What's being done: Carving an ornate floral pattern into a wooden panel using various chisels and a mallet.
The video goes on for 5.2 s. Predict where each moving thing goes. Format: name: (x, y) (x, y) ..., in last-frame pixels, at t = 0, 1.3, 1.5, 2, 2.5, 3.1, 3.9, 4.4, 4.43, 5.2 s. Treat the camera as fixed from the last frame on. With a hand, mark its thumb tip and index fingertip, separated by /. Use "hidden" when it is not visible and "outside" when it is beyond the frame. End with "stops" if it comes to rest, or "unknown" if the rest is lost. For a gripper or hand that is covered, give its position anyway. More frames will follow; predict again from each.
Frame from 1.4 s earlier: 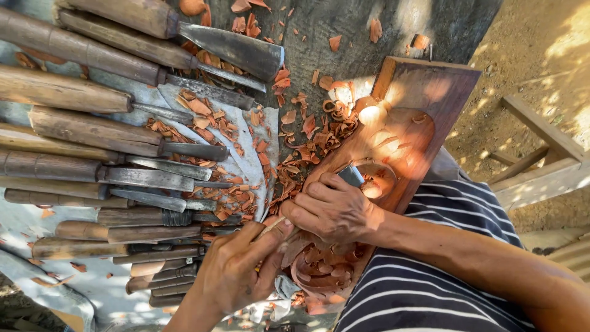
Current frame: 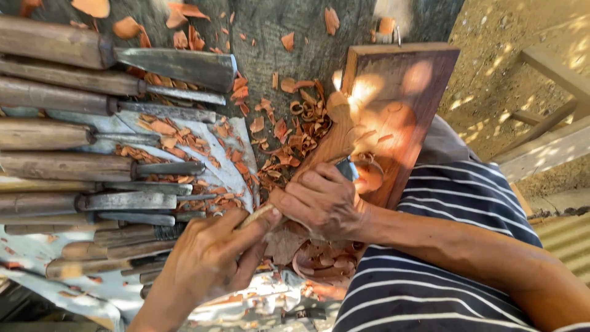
wide chisel with a pale wooden handle: (293, 200) (296, 242) (294, 245) (298, 231) (301, 236) (306, 231) (302, 231) (294, 233) (294, 234) (282, 247)
left hand: (260, 244)/(277, 212) (303, 271)/(300, 253) (302, 274)/(294, 259) (309, 256)/(303, 244) (312, 266)/(304, 248) (318, 259)/(312, 246) (318, 264)/(312, 248) (310, 267)/(307, 256) (311, 267)/(307, 256) (293, 272)/(274, 282)
right hand: (285, 207)/(276, 193) (281, 266)/(296, 237) (277, 255)/(299, 241) (278, 242)/(296, 233) (282, 257)/(301, 236) (287, 243)/(303, 231) (284, 244)/(302, 231) (278, 251)/(288, 238) (278, 250)/(289, 238) (273, 272)/(278, 249)

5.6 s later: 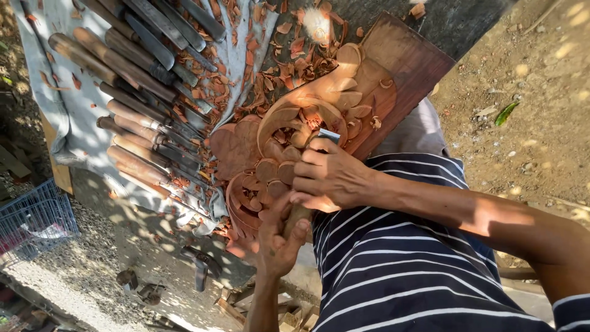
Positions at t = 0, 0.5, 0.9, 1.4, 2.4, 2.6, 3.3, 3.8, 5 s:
wide chisel with a pale wooden handle: (308, 189) (321, 181) (323, 180) (319, 179) (318, 183) (318, 185) (322, 172) (323, 175) (306, 264)
left hand: (303, 221)/(297, 196) (323, 207)/(320, 198) (326, 207)/(322, 197) (323, 207)/(317, 195) (310, 232)/(309, 236) (299, 244)/(305, 246) (330, 202)/(327, 197) (329, 208)/(324, 203) (307, 280)/(300, 258)
right hand: (296, 201)/(302, 189) (301, 181)/(321, 183) (305, 181)/(317, 182) (298, 181)/(312, 184) (297, 178)/(316, 179) (299, 181)/(315, 179) (299, 182)/(321, 182) (306, 187)/(318, 182) (307, 263)/(297, 234)

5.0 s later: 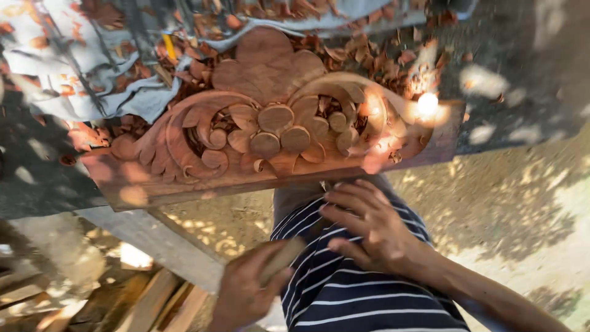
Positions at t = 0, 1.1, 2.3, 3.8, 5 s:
wide chisel with a pale wooden handle: (293, 249) (294, 273) (336, 228) (326, 219) (304, 217)
left hand: (289, 267)/(286, 240) (305, 301)/(289, 286) (349, 246)/(353, 233) (344, 241)/(336, 226) (310, 272)/(320, 279)
right hand: (327, 245)/(324, 211) (374, 254)/(359, 238) (322, 238)/(330, 228) (311, 243)/(325, 217) (292, 225)/(311, 202)

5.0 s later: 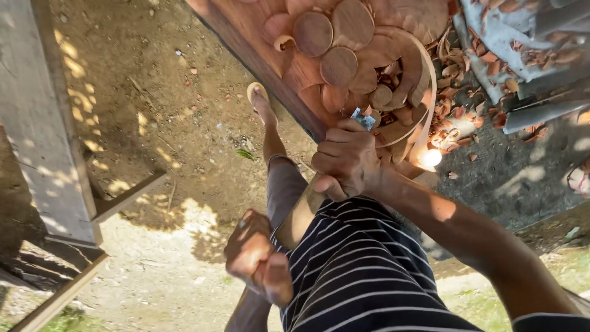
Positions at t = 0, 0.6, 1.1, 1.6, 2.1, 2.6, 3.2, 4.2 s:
wide chisel with a pale wooden handle: (323, 183) (317, 184) (321, 178) (324, 171) (327, 171) (338, 169) (369, 235) (357, 188)
left hand: (273, 244)/(272, 255) (302, 218)/(301, 191) (299, 209)/(306, 191) (307, 198)/(311, 183) (305, 206)/(274, 220) (317, 233)/(278, 244) (359, 276)/(355, 252) (337, 218)/(330, 201)
right hand: (315, 184)/(333, 170) (309, 228)/(316, 181) (317, 229)/(323, 173) (314, 216)/(326, 163) (314, 212)/(337, 162) (323, 220)/(344, 163) (330, 270)/(353, 223) (353, 184)/(358, 191)

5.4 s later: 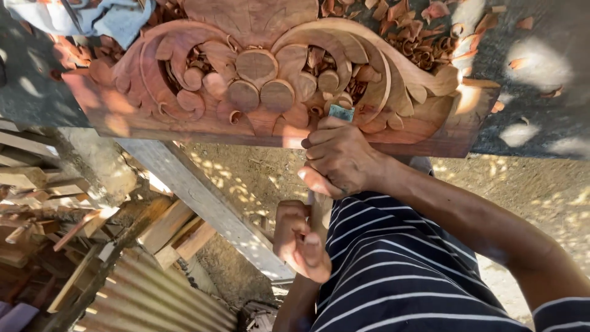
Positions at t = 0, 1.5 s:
wide chisel with a pale wooden handle: (326, 180) (317, 191)
left hand: (311, 240)/(313, 236) (315, 227)/(312, 217)
right hand: (304, 172)/(330, 171) (305, 216)/(324, 191)

